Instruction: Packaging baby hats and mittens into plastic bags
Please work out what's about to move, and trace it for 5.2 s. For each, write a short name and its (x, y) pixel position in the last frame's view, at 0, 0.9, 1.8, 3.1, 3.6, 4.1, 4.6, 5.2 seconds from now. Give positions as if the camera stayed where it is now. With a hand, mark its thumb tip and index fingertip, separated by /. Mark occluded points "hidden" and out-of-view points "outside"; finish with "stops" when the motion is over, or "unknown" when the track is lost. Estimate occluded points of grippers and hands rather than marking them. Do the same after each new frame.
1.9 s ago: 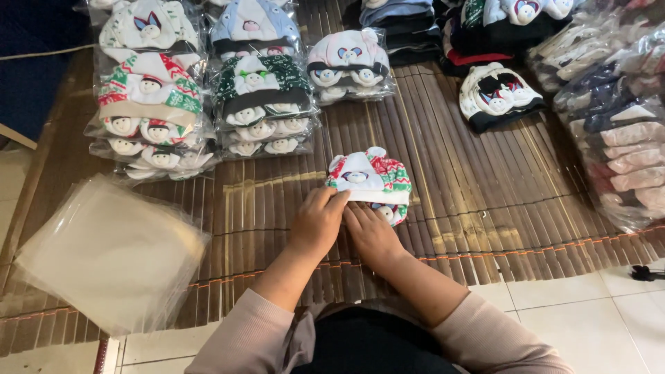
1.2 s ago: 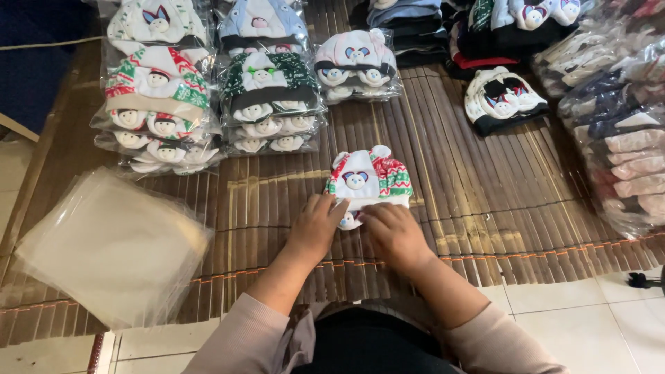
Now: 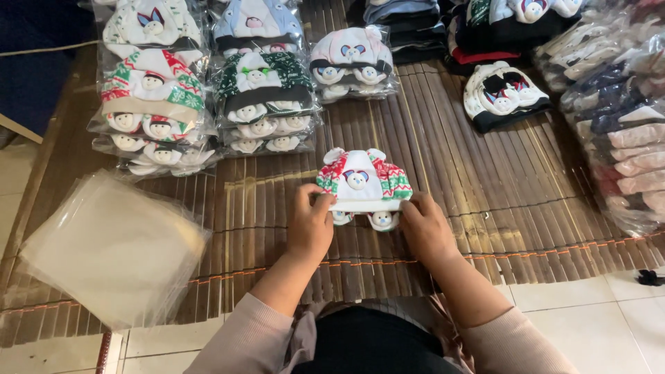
red, green and white baby hat with matching mittens: (365, 188) (363, 202) (357, 195) (362, 198) (356, 192) (351, 191) (364, 197) (392, 204)
left hand: (327, 208)/(333, 203) (353, 217)/(352, 195) (359, 226)/(358, 205) (349, 206)/(323, 201) (358, 203)/(345, 201) (341, 207)/(347, 205) (203, 263)/(165, 250) (175, 278)/(173, 279)
right hand: (402, 212)/(403, 207) (339, 171)/(345, 166) (355, 205)/(352, 180) (375, 208)/(405, 189) (373, 217)/(377, 187) (349, 238)/(356, 191) (380, 216)/(387, 185) (404, 216)/(416, 188)

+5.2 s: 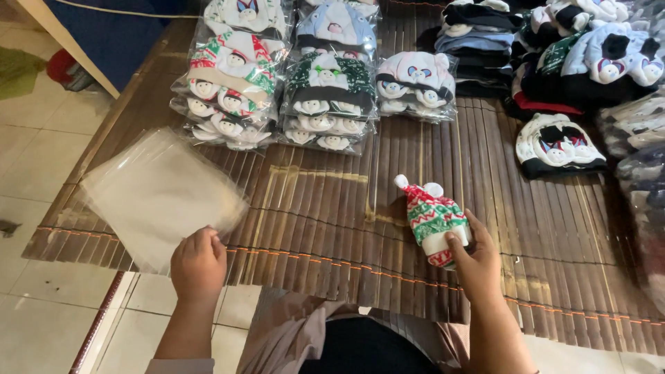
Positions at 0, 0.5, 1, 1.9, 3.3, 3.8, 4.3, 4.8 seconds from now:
red, green and white baby hat with matching mittens: (436, 221) (459, 222) (520, 237) (526, 245) (444, 288) (468, 264) (447, 270) (459, 271)
clear plastic bag: (166, 201) (227, 201) (404, 222) (419, 216) (427, 190) (438, 183) stops
left hand: (217, 235)/(215, 236) (269, 230)/(270, 213) (416, 263)/(428, 255) (396, 269)/(417, 256) (406, 232)/(404, 230) (414, 228)/(423, 217) (407, 228)/(418, 210) (415, 240)/(424, 223)
right hand: (446, 235)/(464, 212) (475, 238)/(493, 214) (538, 262)/(562, 239) (543, 271)/(569, 248) (474, 311)/(474, 271) (480, 291)/(506, 265) (464, 309)/(489, 280) (484, 302)/(500, 271)

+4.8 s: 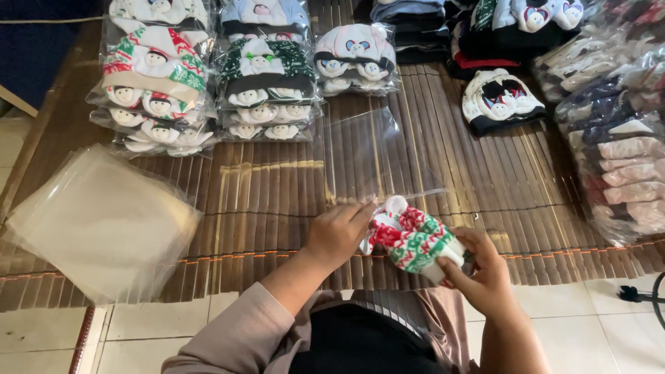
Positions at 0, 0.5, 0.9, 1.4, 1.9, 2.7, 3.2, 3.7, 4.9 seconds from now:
red, green and white baby hat with matching mittens: (415, 241) (407, 216) (396, 204) (383, 207) (384, 187) (367, 182) (364, 186) (360, 186) (351, 188)
clear plastic bag: (378, 161) (383, 171) (376, 175) (371, 190) (383, 191) (378, 199) (368, 201) (368, 204) (359, 212)
left hand: (368, 219)/(374, 201) (380, 227)/(388, 211) (398, 249)/(408, 231) (389, 238)/(388, 215) (417, 264)/(428, 239) (331, 184)/(373, 195) (339, 190)/(366, 195) (340, 201)/(362, 207) (353, 203)/(349, 158)
right hand: (441, 266)/(452, 233) (413, 254)/(444, 235) (407, 249)/(436, 235) (388, 250)/(404, 227) (411, 235)/(410, 214) (380, 218)/(396, 197) (378, 250)/(377, 218) (363, 254)/(361, 236) (348, 192)/(355, 159)

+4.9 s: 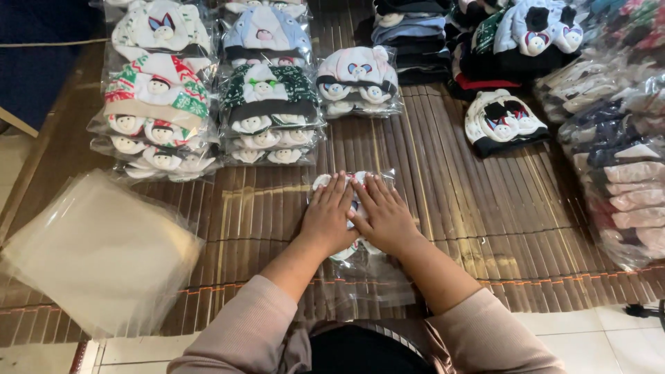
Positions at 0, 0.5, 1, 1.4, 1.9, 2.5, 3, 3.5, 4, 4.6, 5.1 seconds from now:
left hand: (355, 226)/(350, 181) (353, 225)/(352, 183) (359, 237)/(345, 184) (362, 240)/(348, 184) (361, 239)/(346, 183) (357, 240)/(342, 184) (363, 237)/(346, 182) (314, 251)/(301, 227) (309, 247)/(301, 231) (307, 250)/(303, 241) (312, 256)/(306, 245)
right hand: (350, 216)/(356, 183) (351, 215)/(357, 183) (364, 209)/(365, 182) (400, 177)/(406, 172) (399, 177)/(406, 167) (352, 214)/(348, 186) (355, 212)/(351, 185) (408, 243)/(416, 228) (406, 254)/(407, 241) (407, 253)/(406, 250) (408, 256)/(407, 250)

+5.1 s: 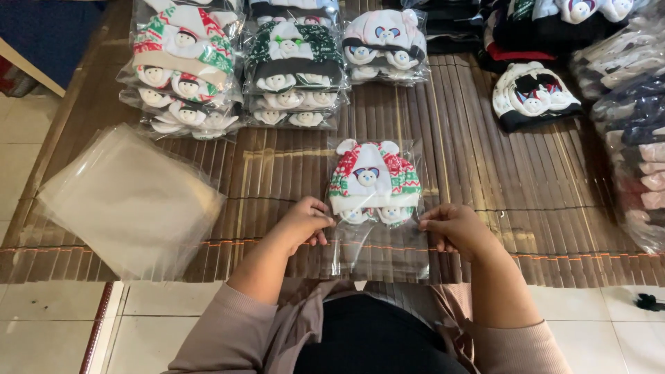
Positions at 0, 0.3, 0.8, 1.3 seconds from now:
clear plastic bag: (375, 207) (376, 207) (376, 209) (385, 187)
left hand: (330, 221)/(324, 211) (328, 222)/(326, 213) (330, 224)/(329, 218) (329, 201)/(317, 168)
right hand: (427, 226)/(427, 221) (426, 225)/(428, 220) (425, 228)/(424, 221) (438, 210)/(439, 204)

